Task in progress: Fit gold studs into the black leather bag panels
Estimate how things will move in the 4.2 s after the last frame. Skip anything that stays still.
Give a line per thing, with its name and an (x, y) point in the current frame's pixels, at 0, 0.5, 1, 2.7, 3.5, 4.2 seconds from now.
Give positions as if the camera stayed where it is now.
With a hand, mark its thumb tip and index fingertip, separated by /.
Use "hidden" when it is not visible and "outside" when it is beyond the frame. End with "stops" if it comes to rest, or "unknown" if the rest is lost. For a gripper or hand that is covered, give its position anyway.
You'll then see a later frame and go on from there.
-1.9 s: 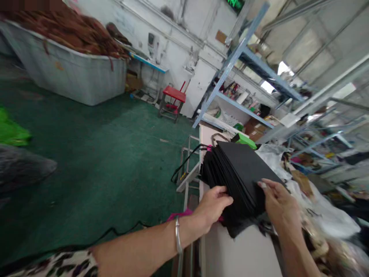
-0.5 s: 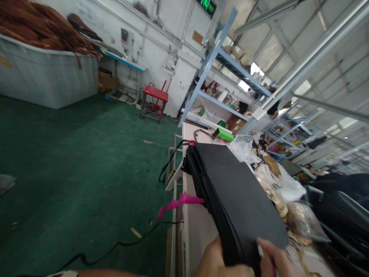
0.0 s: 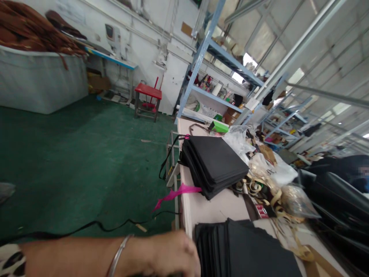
bunch of black leather panels: hidden hidden (186, 159) (166, 138) (225, 171) (224, 176)
left hand: (204, 240)/(205, 237) (182, 159)/(180, 158) (185, 160)/(183, 158) unknown

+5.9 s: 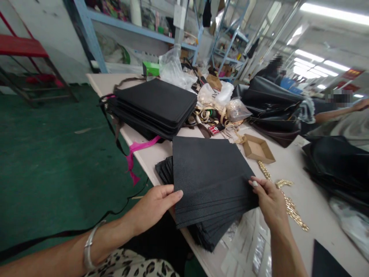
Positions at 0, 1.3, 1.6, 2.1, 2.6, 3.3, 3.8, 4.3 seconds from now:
bunch of black leather panels: (212, 178) (218, 179) (221, 184) (222, 193) (222, 195) (215, 187) (209, 185) (210, 187)
left hand: (186, 191)/(180, 205) (190, 198)/(191, 191) (191, 205)/(192, 201) (192, 207)/(186, 198) (181, 186)/(173, 169) (192, 134)/(194, 132) (168, 178)/(166, 189) (171, 182)/(168, 190)
right hand: (253, 181)/(251, 177) (227, 194)/(220, 191) (230, 209)/(221, 204) (232, 224)/(224, 216) (260, 190)/(255, 185) (248, 209)/(244, 205) (225, 188)/(221, 184) (234, 179)/(234, 175)

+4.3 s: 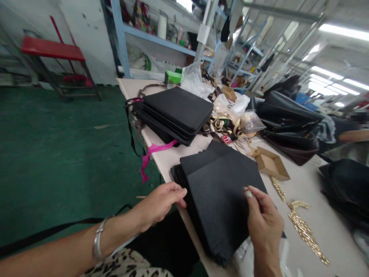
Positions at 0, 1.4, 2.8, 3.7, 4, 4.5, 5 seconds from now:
bunch of black leather panels: (222, 196) (217, 174) (218, 188) stops
gold stud back: hidden hidden hidden (247, 271) outside hidden hidden
left hand: (186, 187)/(182, 194) (186, 170)/(185, 175) (197, 165)/(187, 172) (236, 259)/(221, 261) (238, 268)/(220, 276) outside/(261, 274) (229, 275)/(257, 272)
right hand: (248, 192)/(247, 187) (232, 219)/(229, 218) (250, 231)/(247, 222) (248, 272)/(244, 268) outside outside outside/(286, 276)

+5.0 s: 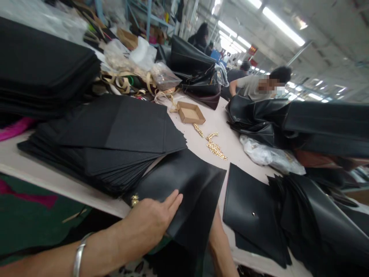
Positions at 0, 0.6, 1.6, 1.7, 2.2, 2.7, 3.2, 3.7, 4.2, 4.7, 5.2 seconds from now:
black leather bag panel: (183, 200) (180, 192) (177, 194) (177, 195) (176, 195) (176, 193) (175, 191) (194, 196) (215, 216) stops
strip of gold stud backs: (135, 200) (134, 207) (137, 208) (138, 208) (138, 208) (138, 211) (133, 207) (129, 216) (123, 228) (114, 246) (139, 220)
gold stud cap: hidden (225, 159) (178, 195) (175, 199) (174, 200) (176, 199) (174, 197) (193, 198) (200, 207) (212, 221) (230, 244)
left hand: (155, 216)/(182, 197) (157, 233)/(179, 204) (168, 228)/(178, 209) (169, 228)/(177, 208) (170, 227)/(178, 209) (167, 225)/(177, 210) (163, 227)/(177, 210) (167, 230)/(183, 212) (148, 234)/(164, 187) (141, 209)/(148, 169) (143, 190)/(148, 176)
right hand: (195, 192)/(198, 185) (226, 161)/(225, 160) (182, 198)/(181, 200) (180, 201)/(178, 204) (178, 198)/(178, 204) (180, 196)/(180, 203) (188, 192)/(191, 188) (226, 194)/(228, 185) unknown

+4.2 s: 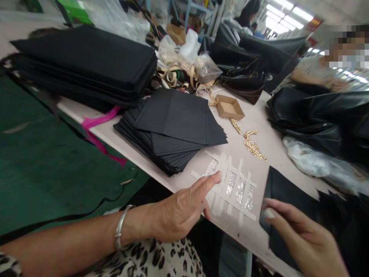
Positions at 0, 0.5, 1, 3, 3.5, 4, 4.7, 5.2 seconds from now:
black leather bag panel: (174, 117) (174, 117) (174, 117) (174, 117) (174, 117) (174, 117) (170, 123) (154, 142)
strip of gold stud backs: (178, 199) (177, 211) (193, 196) (172, 214) (152, 201) (136, 178) (123, 186) (128, 200)
gold stud cap: (247, 203) (273, 220) (309, 243) stops
left hand: (201, 210)/(222, 174) (196, 188)/(199, 156) (197, 173)/(200, 162) (191, 199)/(193, 202) (169, 186)/(174, 184) (146, 163)/(152, 163) (144, 151)/(154, 152) (150, 154)/(141, 177)

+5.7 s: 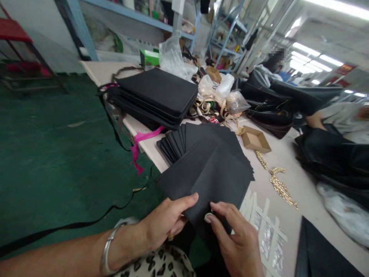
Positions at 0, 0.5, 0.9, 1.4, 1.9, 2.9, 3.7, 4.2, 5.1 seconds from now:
black leather bag panel: (208, 189) (230, 236) (230, 234) (235, 218) (253, 238) (248, 233) (248, 231) (248, 228) (251, 227)
strip of gold stud backs: (171, 237) (192, 255) (191, 252) hidden hidden (207, 222) (210, 223) (210, 225) hidden
gold stud back: hidden (233, 231) (227, 233) hidden hidden (247, 233) hidden hidden hidden
gold stud cap: hidden hidden hidden hidden hidden (292, 204) (249, 236) (249, 235) (250, 233)
left hand: (199, 194)/(180, 223) (221, 226)/(204, 242) (219, 228)/(205, 242) (231, 238)/(237, 238) (223, 244)/(249, 237) (235, 268)/(248, 241) (242, 263)/(249, 242) (241, 258)/(248, 244) (237, 249)/(248, 247)
right hand: (214, 215)/(209, 206) (235, 232)/(231, 228) (229, 234)/(225, 232) (240, 234)/(245, 238) unknown

